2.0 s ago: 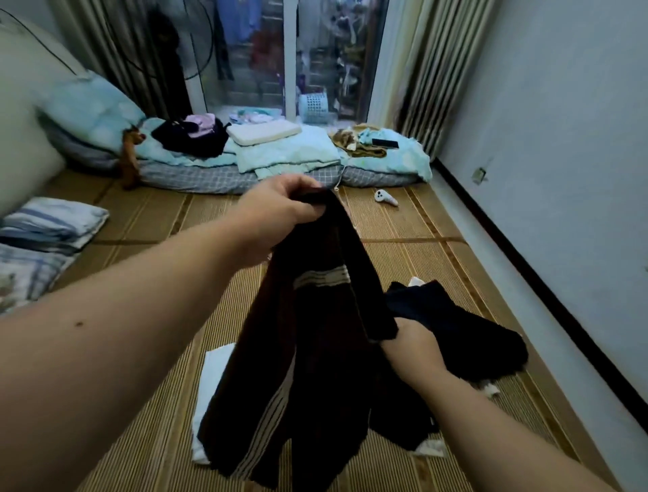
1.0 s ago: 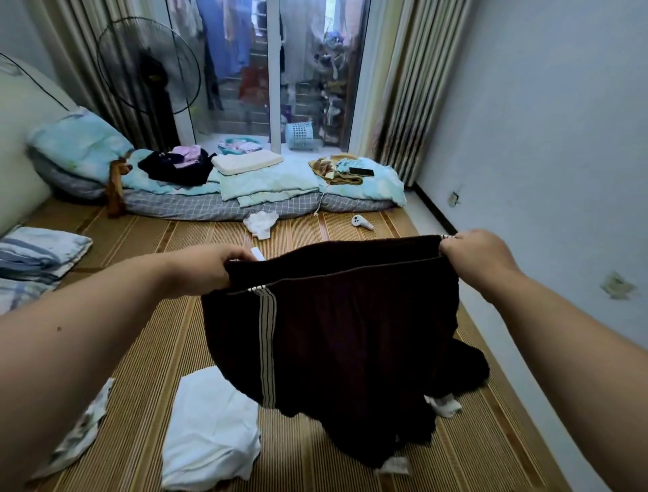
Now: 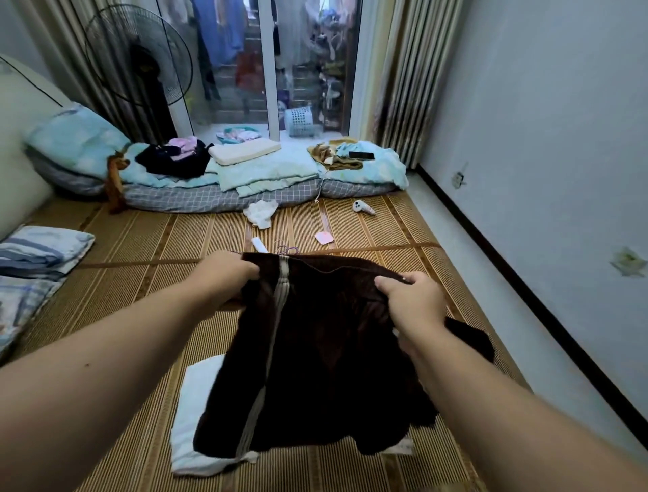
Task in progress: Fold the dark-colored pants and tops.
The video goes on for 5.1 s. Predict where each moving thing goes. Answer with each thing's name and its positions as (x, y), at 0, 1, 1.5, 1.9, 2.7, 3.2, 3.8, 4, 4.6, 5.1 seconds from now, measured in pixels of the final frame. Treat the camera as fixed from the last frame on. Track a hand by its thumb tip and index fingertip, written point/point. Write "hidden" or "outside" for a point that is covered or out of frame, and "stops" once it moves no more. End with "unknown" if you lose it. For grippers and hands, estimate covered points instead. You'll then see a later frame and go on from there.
brown shorts with white side stripes: (309, 355) (328, 361) (328, 329) (322, 302) (317, 425) (317, 423) (313, 429) (318, 426) (237, 384) (217, 407)
left hand: (255, 277)/(258, 276) (287, 307)/(317, 235) (315, 264)/(329, 245) (307, 267)/(324, 246) (298, 486)/(314, 473) (306, 390)/(287, 371) (300, 429)/(283, 438) (298, 429)/(292, 433) (216, 394)/(209, 368) (214, 408)/(189, 382)
right hand: (373, 277)/(386, 280) (349, 273)/(344, 260) (356, 268)/(355, 260) (357, 277)/(350, 267) (350, 474)/(342, 460) (339, 398)/(369, 382) (341, 421)/(347, 422) (346, 420)/(349, 420) (268, 376)/(270, 373) (248, 399)/(261, 372)

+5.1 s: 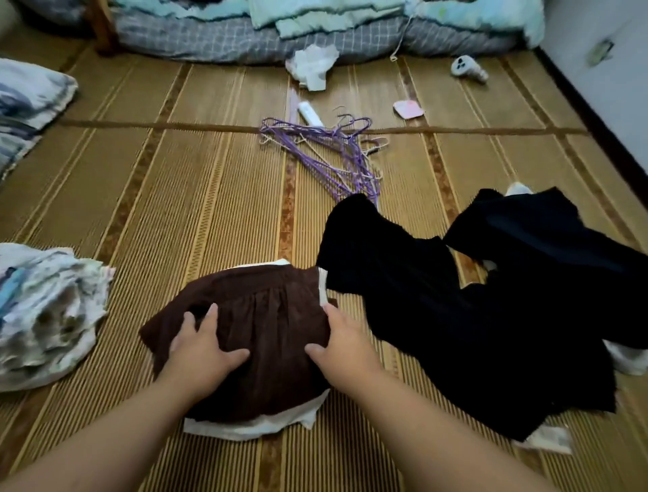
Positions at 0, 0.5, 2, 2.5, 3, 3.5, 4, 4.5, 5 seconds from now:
navy shorts: (532, 243) (532, 243) outside outside outside outside outside outside outside
left hand: (249, 347)/(209, 300) (479, 311)/(464, 272) unknown
right hand: (306, 340)/(325, 298) (523, 309)/(532, 283) unknown

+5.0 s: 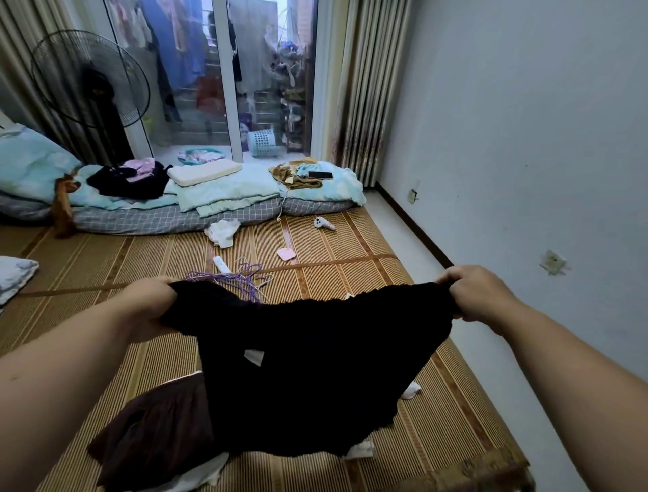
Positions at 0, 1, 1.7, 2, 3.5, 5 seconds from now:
navy shorts: (309, 360) (308, 348) (311, 388) (308, 403) (245, 352) (304, 419)
left hand: (180, 304)/(196, 297) (239, 307)/(239, 315) (315, 284)/(315, 310) (324, 306)/(329, 294) (244, 273)/(231, 270) (265, 478)/(276, 464)
right hand: (457, 295)/(434, 292) (405, 301)/(411, 302) (311, 339)/(300, 315) (317, 344)/(300, 315) (298, 361)/(311, 347) (350, 476)/(342, 459)

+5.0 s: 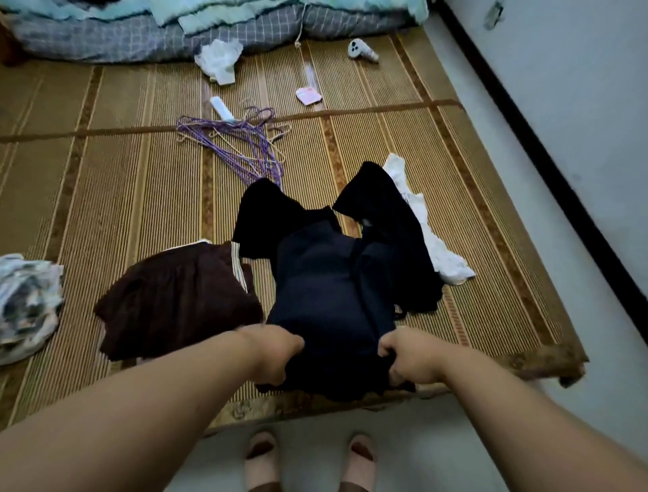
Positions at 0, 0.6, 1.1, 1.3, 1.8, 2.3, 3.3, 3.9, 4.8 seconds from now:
navy shorts: (332, 309) (331, 252) (329, 264) (325, 261) (316, 276) (277, 266) outside (34, 291) (132, 291)
left hand: (282, 372)/(295, 355) (312, 236)/(297, 210) (326, 285)/(316, 255) (315, 274)/(281, 253) (305, 291)/(302, 293) (293, 270)/(299, 251) (83, 293)/(101, 268) (117, 311)/(126, 289) (221, 322)/(211, 288)
right hand: (390, 380)/(381, 361) (371, 245)/(386, 223) (337, 287)/(352, 263) (352, 281)/(386, 263) (357, 297)/(361, 293) (370, 271)/(373, 265) (183, 239)/(172, 241) (209, 267)/(206, 270) (277, 310)/(280, 273)

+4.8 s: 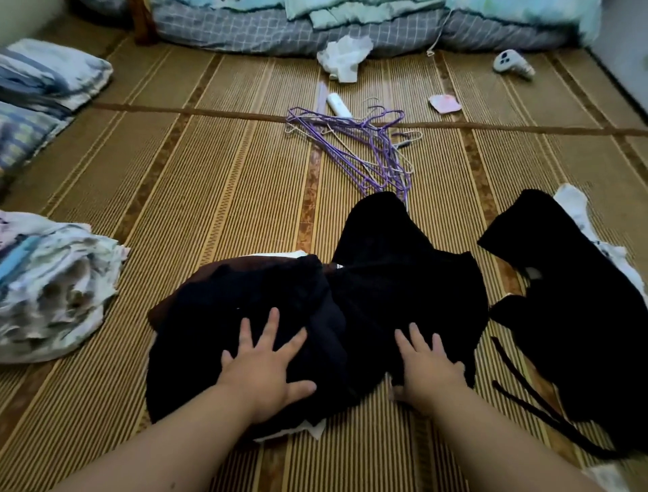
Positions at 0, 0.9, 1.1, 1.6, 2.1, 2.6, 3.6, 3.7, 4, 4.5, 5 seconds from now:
navy shorts: (248, 340) (313, 385) stops
black short-sleeved top: (410, 294) (613, 325) outside hidden hidden hidden hidden hidden hidden hidden hidden
left hand: (314, 382)/(305, 323) (376, 359)/(336, 298) outside unknown
right hand: (390, 379)/(397, 321) outside unknown

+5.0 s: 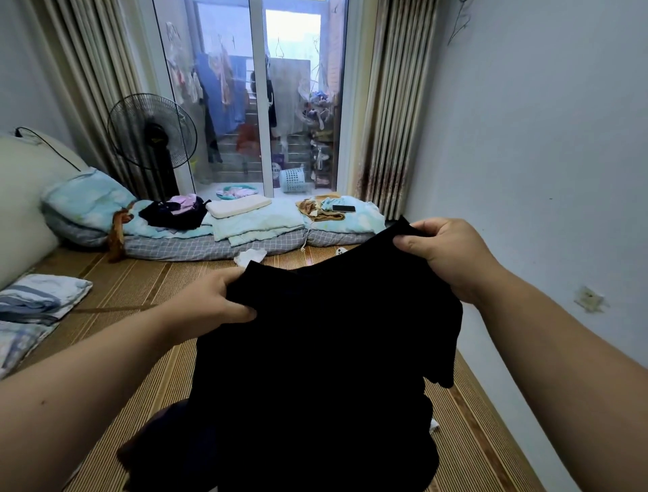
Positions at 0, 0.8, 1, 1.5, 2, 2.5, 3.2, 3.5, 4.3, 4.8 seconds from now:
black short-sleeved top: (324, 370) (321, 376) (323, 362) (337, 396) (319, 326) (320, 357) (309, 476) (308, 483) (307, 488) (299, 481)
left hand: (256, 316)/(265, 296) (335, 288)/(361, 281) (329, 293)/(351, 264) (319, 305)/(313, 298) (305, 268)/(299, 264) (292, 349)/(292, 343) outside outside outside outside
right hand: (391, 240)/(390, 235) (337, 269)/(324, 276) (335, 271)/(324, 269) (361, 335)/(357, 324) (365, 290)/(356, 284) (360, 369)/(345, 359) outside outside outside outside

